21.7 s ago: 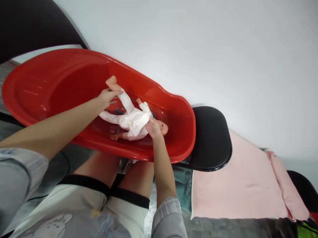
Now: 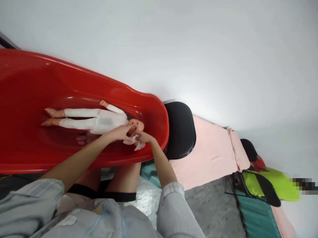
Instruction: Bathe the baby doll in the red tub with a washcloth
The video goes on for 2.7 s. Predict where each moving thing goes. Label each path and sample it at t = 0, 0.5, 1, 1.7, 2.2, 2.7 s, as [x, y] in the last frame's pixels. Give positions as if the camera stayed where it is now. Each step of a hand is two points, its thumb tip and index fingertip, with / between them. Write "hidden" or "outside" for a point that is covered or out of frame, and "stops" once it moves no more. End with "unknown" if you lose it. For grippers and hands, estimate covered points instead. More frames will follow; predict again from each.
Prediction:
white and pink washcloth: [135, 141] [113, 124] [124, 119] [121, 132] [112, 149] [122, 118]
right hand: [137, 140]/[129, 138] [130, 133]/[135, 118] [130, 133]/[134, 119] [133, 131]/[135, 119] [131, 130]/[134, 119] [129, 133]/[134, 119]

